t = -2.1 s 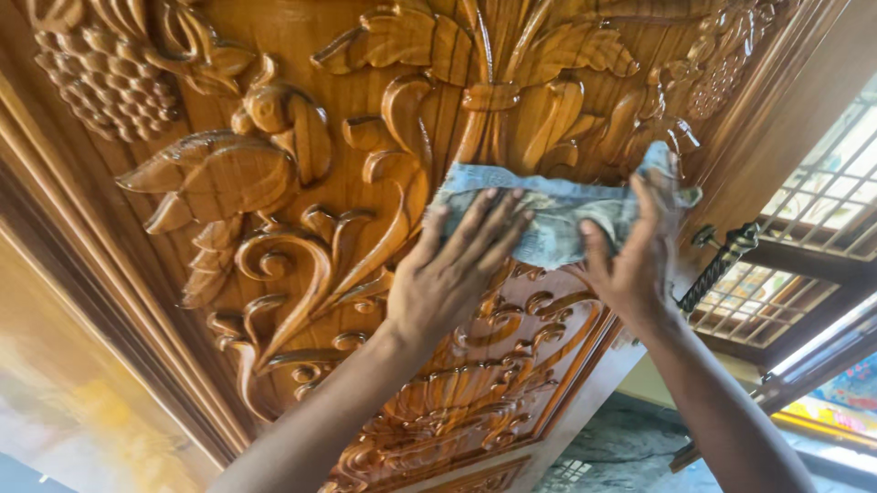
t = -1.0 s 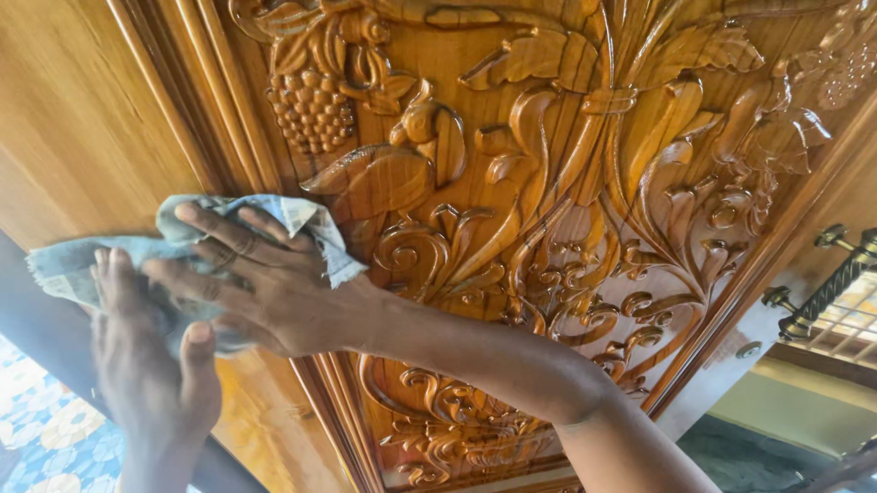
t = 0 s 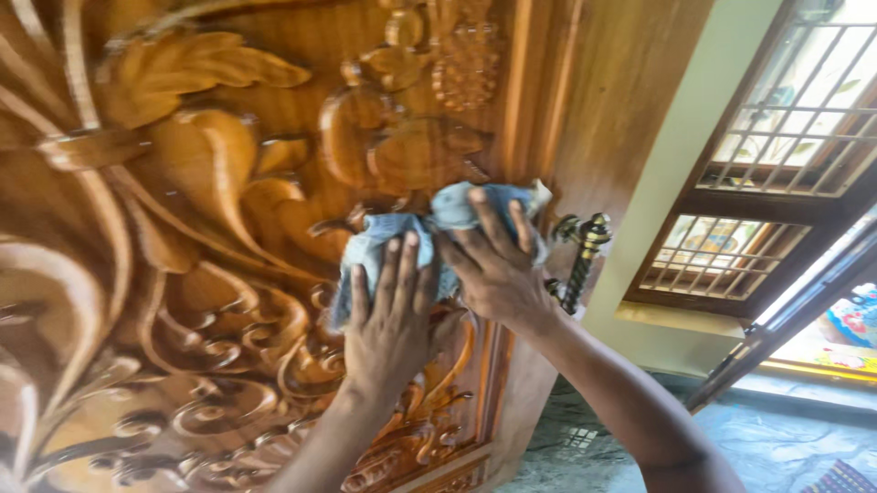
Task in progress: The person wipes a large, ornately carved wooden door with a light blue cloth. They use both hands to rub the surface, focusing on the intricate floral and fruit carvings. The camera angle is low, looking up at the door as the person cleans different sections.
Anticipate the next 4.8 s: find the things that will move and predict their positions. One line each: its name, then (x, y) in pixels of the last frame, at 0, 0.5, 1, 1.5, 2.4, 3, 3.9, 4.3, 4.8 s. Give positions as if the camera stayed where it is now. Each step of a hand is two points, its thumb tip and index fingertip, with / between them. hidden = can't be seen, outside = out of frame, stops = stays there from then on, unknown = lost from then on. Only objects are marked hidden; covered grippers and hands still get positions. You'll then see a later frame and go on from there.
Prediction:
light blue cloth: (433, 236) (468, 324) (533, 307) (542, 299) (484, 302) (462, 201) (463, 369) (463, 388) (349, 460)
left hand: (461, 312)/(426, 253) (468, 375)/(476, 331) (540, 356)/(532, 315) (536, 350)/(531, 324) (454, 340)/(449, 312) (472, 247)/(463, 205) (467, 384)/(466, 359) (462, 415)/(465, 394) outside/(351, 468)
right hand: (448, 250)/(430, 229) (485, 362)/(490, 326) (546, 307)/(557, 281) (538, 290)/(539, 259) (514, 319)/(536, 301) (485, 219)/(484, 179) (479, 372)/(484, 347) (466, 403)/(477, 373) (343, 477)/(355, 455)

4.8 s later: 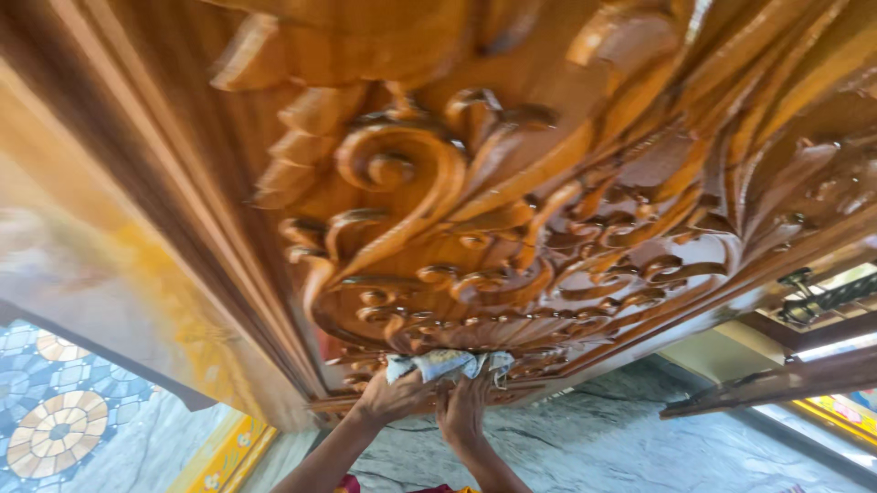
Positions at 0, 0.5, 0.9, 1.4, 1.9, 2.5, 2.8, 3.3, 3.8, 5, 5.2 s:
light blue cloth: (445, 364) (361, 301) (299, 225) (304, 253) outside outside (274, 239) (340, 341) (406, 222) (446, 319) (449, 332)
left hand: (423, 390)/(440, 370) (328, 342)/(334, 303) (272, 280)/(259, 236) (294, 316)/(285, 274) outside (154, 136)/(116, 24) (253, 290)/(247, 266) (332, 377)/(323, 348) (394, 276)/(397, 216) (439, 353)/(441, 320) (444, 366)/(450, 337)
right hand: (440, 379)/(459, 366) (348, 326)/(355, 300) (282, 263)/(285, 203) (278, 292)/(278, 251) outside (214, 84)/outside (284, 281)/(278, 235) (356, 362)/(348, 333) (419, 258)/(412, 217) (455, 335)/(459, 317) (464, 358)/(462, 336)

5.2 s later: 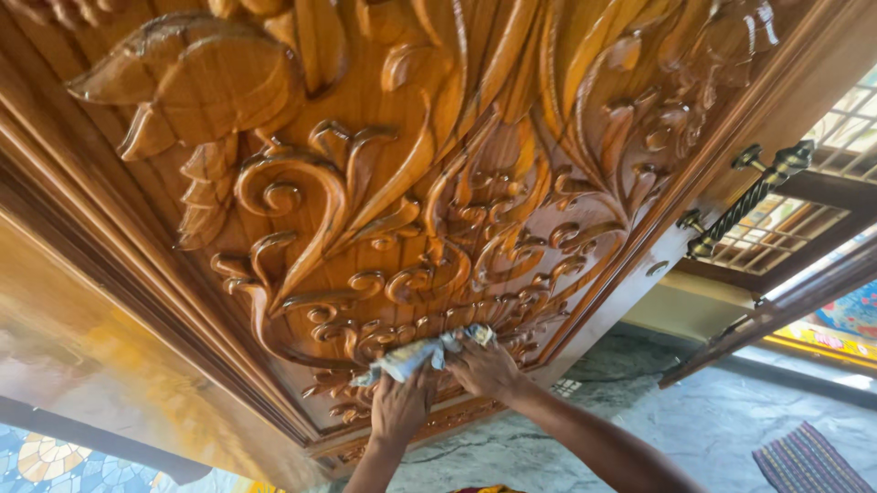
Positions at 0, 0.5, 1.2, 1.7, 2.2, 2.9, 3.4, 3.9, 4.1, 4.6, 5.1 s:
light blue cloth: (428, 353) (442, 226) (530, 160) (512, 300) (510, 330) (629, 79) (608, 244) (540, 334) (531, 351) (465, 374) (366, 363)
left hand: (431, 386)/(429, 357) (458, 264)/(449, 220) (517, 209)/(524, 153) (507, 330)/(513, 299) (508, 359)/(509, 324) (627, 160)/(640, 90) (593, 298)/(596, 260) (536, 366)/(539, 342) (519, 379)/(515, 364) (448, 404)/(445, 386) (367, 398)/(348, 367)
right hand: (449, 373)/(441, 353) (461, 255)/(462, 239) (535, 186)/(538, 135) (518, 317)/(521, 290) (529, 342)/(530, 317) (660, 88)/(720, 20) (646, 237)/(681, 189) (552, 336)/(571, 308) (546, 357)/(571, 324) (472, 391)/(495, 353) (382, 378)/(381, 343)

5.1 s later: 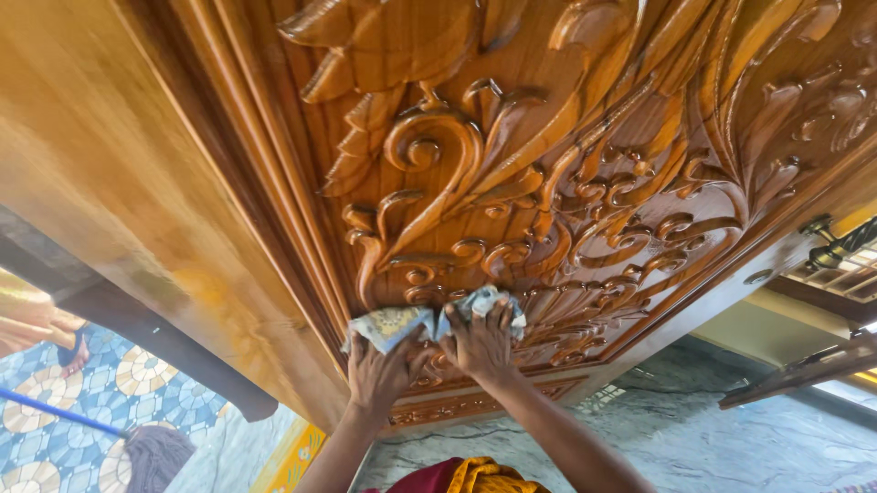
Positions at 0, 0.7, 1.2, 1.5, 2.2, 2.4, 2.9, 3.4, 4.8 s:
light blue cloth: (433, 320) (226, 40) (175, 174) (267, 306) (335, 352) (298, 290) (98, 14) (245, 189) (344, 246)
left hand: (431, 352)/(417, 320) (226, 113)/(173, 3) (200, 213)/(152, 154) (280, 331)/(247, 303) (344, 379)/(325, 356) (317, 313)/(280, 278) (112, 36)/outside (262, 236)/(237, 192) (360, 273)/(316, 227)
right hand: (443, 337)/(448, 304) (237, 88)/outside (210, 226)/(175, 163) (279, 343)/(252, 321) (363, 365)/(327, 363) (323, 323)/(290, 297) (114, 10)/outside (276, 245)/(287, 221) (396, 249)/(389, 224)

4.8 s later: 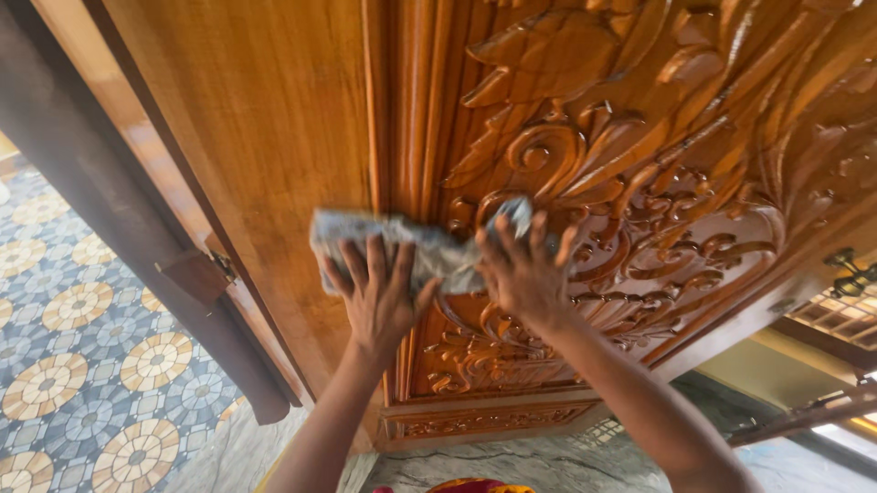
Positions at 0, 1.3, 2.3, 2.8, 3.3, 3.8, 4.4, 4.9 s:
light blue cloth: (432, 253) (491, 338) (662, 224) (737, 139) (614, 298) (579, 340) (832, 145) (826, 204)
left hand: (439, 280)/(407, 235) (483, 363)/(488, 338) (650, 259)/(645, 204) (714, 182)/(743, 124) (597, 322)/(608, 295) (570, 365)/(572, 337) (803, 189)/(812, 133) (762, 249)/(824, 208)
right hand: (473, 260)/(486, 237) (510, 350)/(513, 332) (702, 259)/(753, 239) (734, 175)/(748, 131) (613, 318)/(615, 297) (588, 361)/(593, 347) (816, 178)/outside (811, 230)/(845, 192)

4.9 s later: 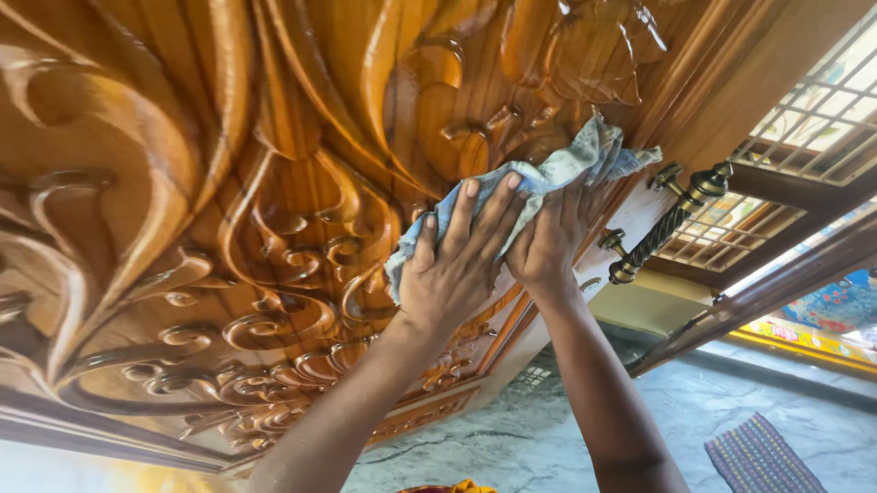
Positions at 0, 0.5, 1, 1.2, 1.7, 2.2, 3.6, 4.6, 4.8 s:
light blue cloth: (528, 185) (512, 273) (473, 337) (468, 346) (615, 204) (609, 188) (664, 187) (700, 92) (701, 79)
left hand: (485, 244)/(516, 193) (488, 308)/(518, 275) (456, 371)/(472, 338) (458, 380)/(472, 345) (575, 274)/(586, 229) (560, 248)/(592, 197) (568, 347)/(575, 299) (693, 206)/(666, 124) (658, 165)/(649, 99)
right hand: (527, 213)/(545, 169) (509, 280)/(517, 259) (479, 349)/(482, 329) (482, 362)/(485, 342) (606, 236)/(653, 195) (585, 224)/(612, 187) (620, 194)/(666, 163) (661, 109)/(749, 21) (680, 92)/(775, 19)

